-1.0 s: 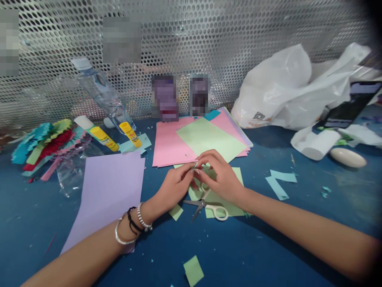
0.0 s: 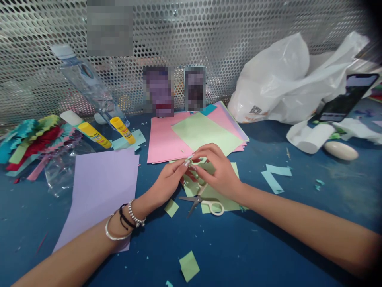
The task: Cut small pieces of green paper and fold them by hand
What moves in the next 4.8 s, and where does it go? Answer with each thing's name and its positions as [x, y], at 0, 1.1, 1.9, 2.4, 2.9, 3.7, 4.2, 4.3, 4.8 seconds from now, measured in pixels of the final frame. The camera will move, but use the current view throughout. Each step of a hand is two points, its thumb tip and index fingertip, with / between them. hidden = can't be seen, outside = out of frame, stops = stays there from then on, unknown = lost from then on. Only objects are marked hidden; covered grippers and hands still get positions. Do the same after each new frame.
left hand: [191, 162]/[200, 160] [191, 164]/[200, 164] [190, 165]/[198, 169] [190, 166]/[197, 171] [188, 163]/[199, 165] [190, 163]/[200, 161] [189, 165]/[199, 165] [189, 163]/[198, 163] [190, 164]/[197, 158]
right hand: [195, 167]/[192, 161] [201, 160]/[199, 160] [198, 162]/[194, 159] stops

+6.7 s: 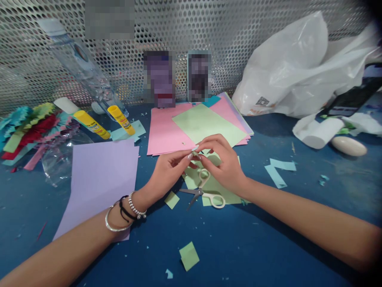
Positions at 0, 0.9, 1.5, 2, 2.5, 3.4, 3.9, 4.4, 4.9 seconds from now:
tiny folded green paper piece: [195, 152] [188, 151] [195, 153] [197, 154] [197, 147] [199, 146] [199, 147] [152, 173] [152, 173]
left hand: [194, 156]/[201, 149] [189, 152]/[196, 150] [194, 158]/[201, 152] [198, 157]/[201, 159] [185, 144]/[192, 148] [183, 146]/[187, 153] [165, 193]/[167, 200] [31, 182]/[55, 142] [154, 235]/[158, 199]
right hand: [202, 155]/[197, 153] [199, 158]/[190, 153] [200, 153]/[199, 152] [198, 155]/[199, 152] [205, 147]/[201, 147] [203, 146]/[201, 146] [203, 155]/[199, 152] [179, 221]/[174, 202] [171, 215]/[176, 206]

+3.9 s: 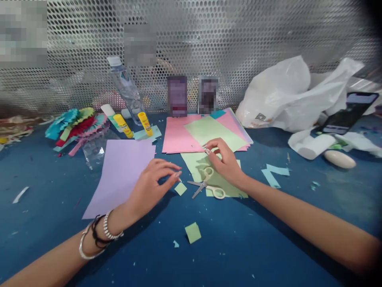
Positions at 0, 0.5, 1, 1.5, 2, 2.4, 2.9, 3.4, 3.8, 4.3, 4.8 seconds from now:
tiny folded green paper piece: [206, 149] [166, 166] stops
small green paper square: [180, 189] [180, 189] [180, 189] [180, 190] [209, 187] [201, 185] [195, 188] [198, 184] [200, 182] stops
left hand: [180, 174]/[180, 182] [118, 146]/[128, 128] [166, 212]/[171, 186] unknown
right hand: [209, 152]/[206, 150] [188, 199]/[185, 186] [181, 197]/[185, 193] [181, 200]/[183, 189] [213, 180]/[210, 178] [205, 180]/[201, 173] [201, 186]/[195, 176] [205, 179]/[201, 181] [202, 180]/[201, 178] [201, 179]/[198, 175] [203, 174]/[201, 174]

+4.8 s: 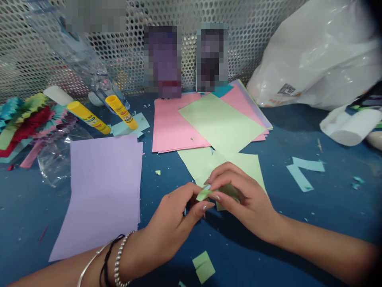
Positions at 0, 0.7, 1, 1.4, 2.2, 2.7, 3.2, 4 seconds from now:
small green paper square: [204, 194] [204, 192] [203, 192] [203, 194] [206, 209] [212, 222] [211, 215] [210, 209]
left hand: [206, 200]/[205, 207] [202, 195]/[209, 215] [201, 196]/[206, 216] [201, 196]/[203, 219] [205, 201]/[191, 234] [214, 221]/[200, 245] [213, 218]/[204, 239] [203, 206]/[198, 229]
right hand: [214, 193]/[211, 192] [212, 191]/[213, 197] [212, 191]/[212, 196] [210, 193]/[211, 205] [211, 221]/[211, 217] [209, 234]/[216, 225] [211, 228]/[219, 226] [207, 211]/[210, 217]

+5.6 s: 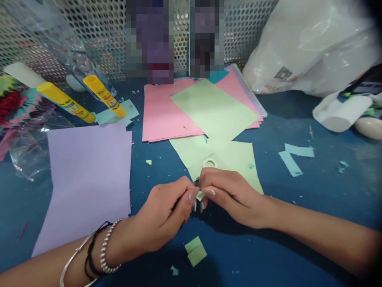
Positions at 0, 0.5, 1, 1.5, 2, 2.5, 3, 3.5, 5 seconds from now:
small green paper square: [200, 195] [199, 211] [199, 215] [198, 201] [201, 202] [200, 199] [194, 194] stops
left hand: [191, 193]/[191, 209] [196, 204]/[195, 218] [204, 204]/[192, 222] [204, 188]/[192, 206] [201, 186]/[191, 205] [202, 185]/[192, 207] [193, 181]/[187, 204] [187, 172]/[186, 205] [192, 181]/[186, 209]
right hand: [205, 190]/[203, 207] [200, 212]/[206, 218] [206, 216]/[210, 225] [188, 41]/[226, 9] [189, 37]/[220, 11] [189, 60]/[216, 22] [206, 204]/[198, 193] [205, 190]/[205, 199] [205, 187]/[204, 200]

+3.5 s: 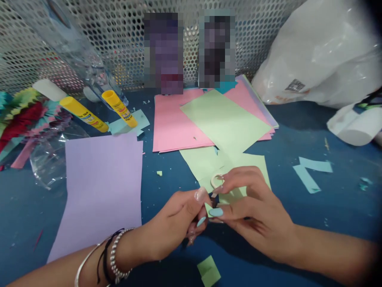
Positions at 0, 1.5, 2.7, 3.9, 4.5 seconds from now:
small green paper square: [210, 210] [213, 210] [214, 211] [214, 200] [212, 201]
left hand: [203, 189]/[203, 224] [208, 199]/[202, 228] [213, 205]/[208, 223] [208, 208]/[211, 216] [212, 204]/[213, 221]
right hand: [221, 208]/[223, 219] [223, 206]/[222, 220] [223, 205]/[219, 215] [215, 201]/[219, 203] [219, 202]/[222, 207]

